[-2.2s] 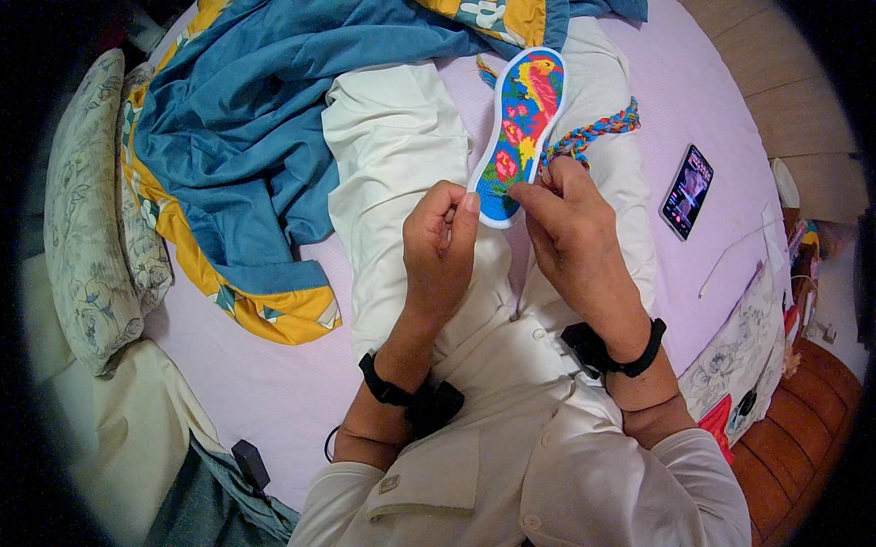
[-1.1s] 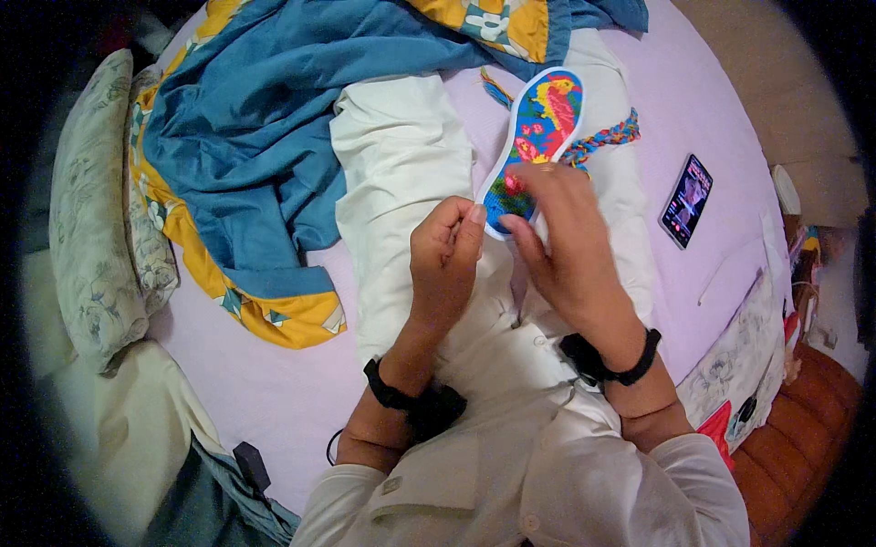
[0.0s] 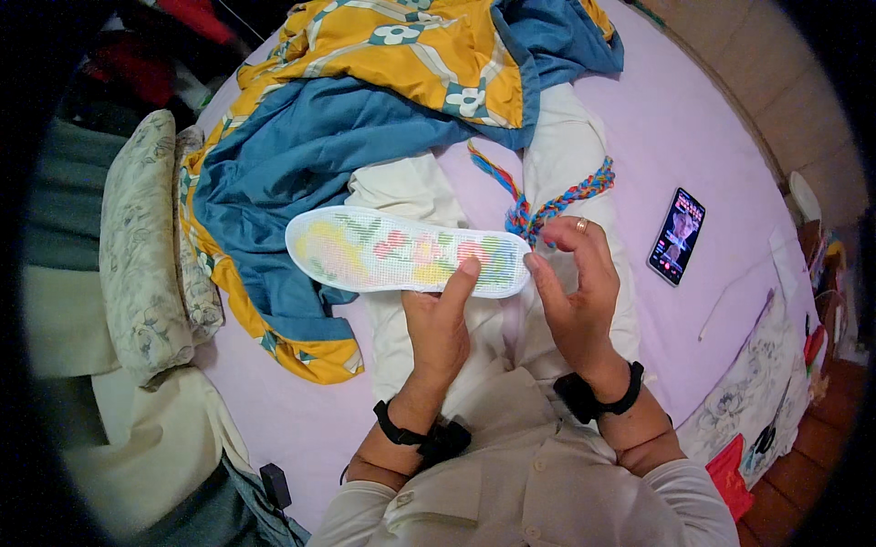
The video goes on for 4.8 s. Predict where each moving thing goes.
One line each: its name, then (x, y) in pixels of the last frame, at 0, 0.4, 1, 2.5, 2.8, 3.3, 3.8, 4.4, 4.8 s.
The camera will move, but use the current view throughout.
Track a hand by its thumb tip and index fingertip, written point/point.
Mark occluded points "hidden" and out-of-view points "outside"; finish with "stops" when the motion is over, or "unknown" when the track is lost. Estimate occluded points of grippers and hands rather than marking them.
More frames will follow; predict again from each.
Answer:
embroidered insole: (408, 254) (425, 216) (431, 213) (419, 208) (422, 212) (425, 221) (422, 224) stops
left hand: (471, 260)/(465, 237) (499, 252)/(498, 240) (495, 254)/(485, 234) (466, 244)/(460, 222) (465, 245)/(461, 223) (462, 245)/(463, 224) (456, 244)/(467, 225) stops
right hand: (536, 257)/(544, 232) (529, 257)/(528, 245) (532, 238)/(532, 236) (525, 281)/(506, 256) (524, 284)/(506, 258) (523, 283)/(504, 255) (518, 280)/(499, 250) (506, 272)/(496, 253) (500, 263)/(493, 256)

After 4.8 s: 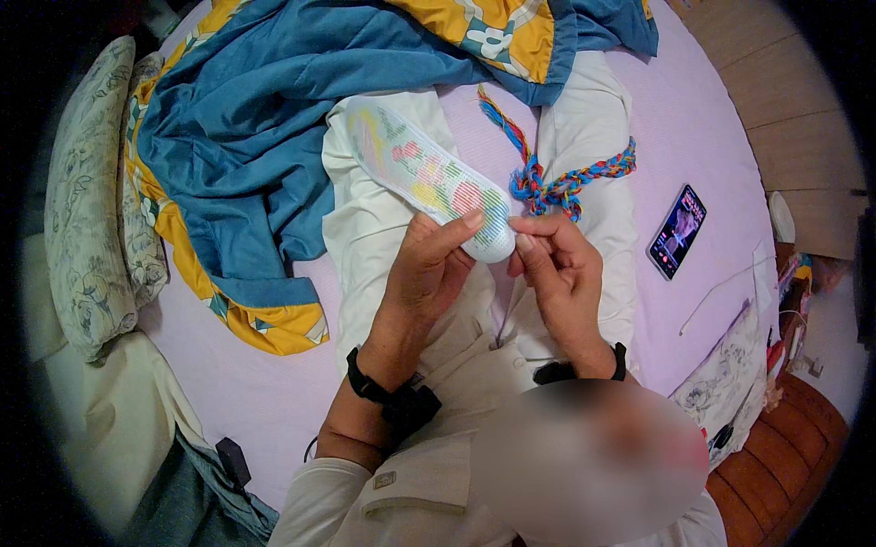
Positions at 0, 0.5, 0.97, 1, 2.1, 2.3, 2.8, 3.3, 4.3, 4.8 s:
embroidered insole: (427, 178) (391, 151) (386, 151) (386, 151) (387, 154) (370, 142) (323, 127) (351, 134) (396, 136) (418, 121)
small teal thread snips: hidden hidden hidden hidden (713, 459) (713, 459) (713, 459) (708, 430) (645, 258) (513, 237)
left hand: (473, 212)/(486, 191) (483, 219)/(481, 205) (486, 228)/(487, 215) (486, 230)/(486, 216) (455, 198)/(452, 171) (443, 194)/(442, 169) (397, 175)/(395, 150) (420, 179)/(413, 145) (446, 204)/(456, 178) (470, 211)/(477, 198)
right hand: (523, 238)/(513, 227) (522, 229)/(525, 219) (504, 237)/(531, 222) (503, 238)/(530, 223) (527, 248)/(545, 225) (511, 261)/(525, 235) (570, 284)/(571, 271) (715, 432)/(724, 433) (638, 268)/(647, 247) (511, 246)/(529, 223)

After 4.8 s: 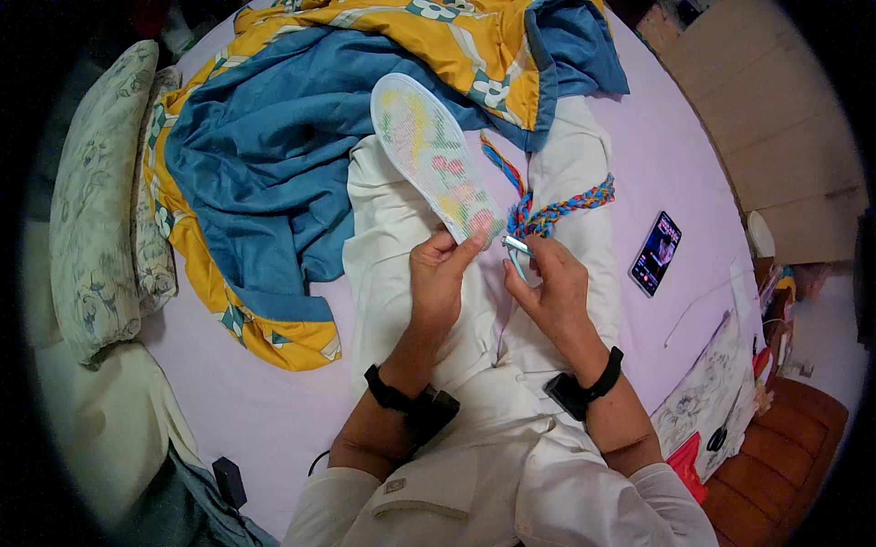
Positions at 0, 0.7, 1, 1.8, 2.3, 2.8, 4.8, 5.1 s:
embroidered insole: (437, 159) (492, 184) (511, 193) (527, 205) (492, 200) (502, 219) (565, 262) (562, 265)
small teal thread snips: (517, 253) (545, 272) (554, 275) (564, 280) (644, 300) (634, 326) stops
large black-handled scissors: (719, 435) (719, 435) (719, 435) (719, 435) (719, 435) (719, 435) (644, 286) (641, 287)
left hand: (478, 236)/(483, 226) (526, 263)/(528, 250) (532, 280)/(529, 271) (538, 283)/(529, 278) (530, 272)/(528, 263) (540, 288)/(542, 271) (585, 327)/(574, 307) (590, 327)/(586, 312)
right hand: (512, 266)/(528, 246) (541, 284)/(553, 273) (546, 287)/(565, 286) (553, 288)/(572, 291) (631, 302)/(644, 306) (715, 321)/(715, 321) (628, 312)/(633, 278) (626, 317)/(634, 280)

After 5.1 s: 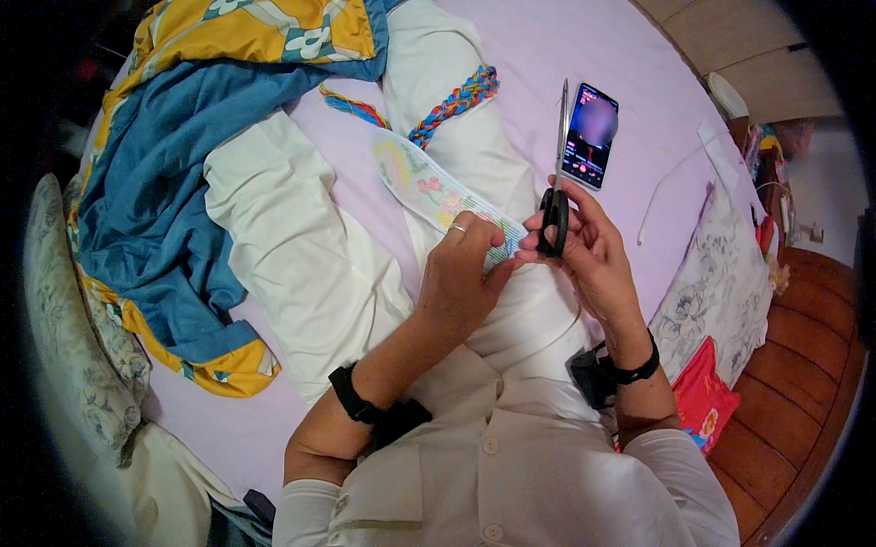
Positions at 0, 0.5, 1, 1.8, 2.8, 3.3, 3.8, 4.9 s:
large black-handled scissors: (557, 189) (558, 187) (547, 189) (622, 236) (600, 266) (599, 266) (594, 262) (664, 215)
left hand: (514, 258)/(498, 241) (500, 241)/(493, 244) (501, 249)/(495, 242) (513, 236)/(514, 229) (519, 223)/(516, 209) (516, 225)/(512, 212) (512, 224)/(510, 212) (489, 215)/(492, 193)
right hand: (555, 232)/(555, 180) (557, 232)/(557, 178) (544, 240)/(549, 183) (635, 291)/(648, 236) (631, 313)/(622, 267) (634, 315)/(620, 267) (631, 309)/(617, 260) (665, 232)/(668, 220)

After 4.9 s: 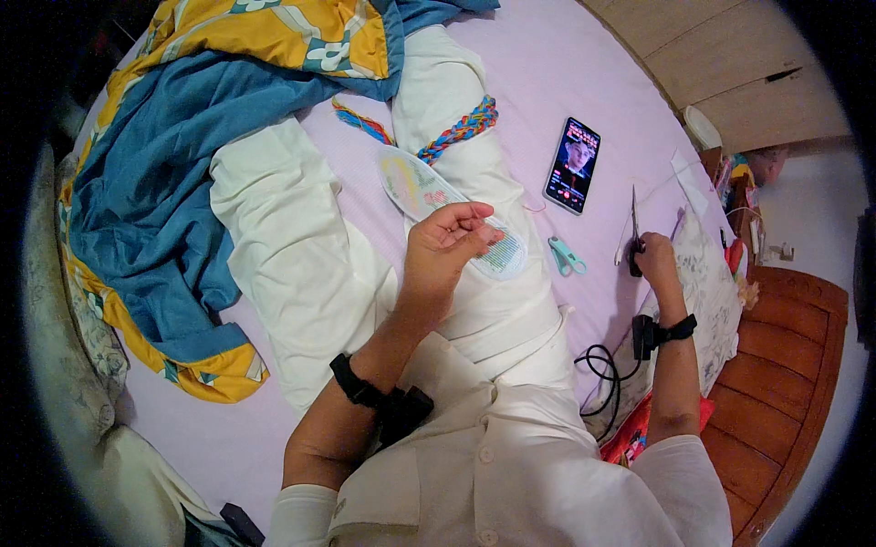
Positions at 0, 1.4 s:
left hand: (488, 229)/(490, 210) (512, 258)/(504, 221)
right hand: (638, 253)/(640, 242) (548, 205)/(535, 207)

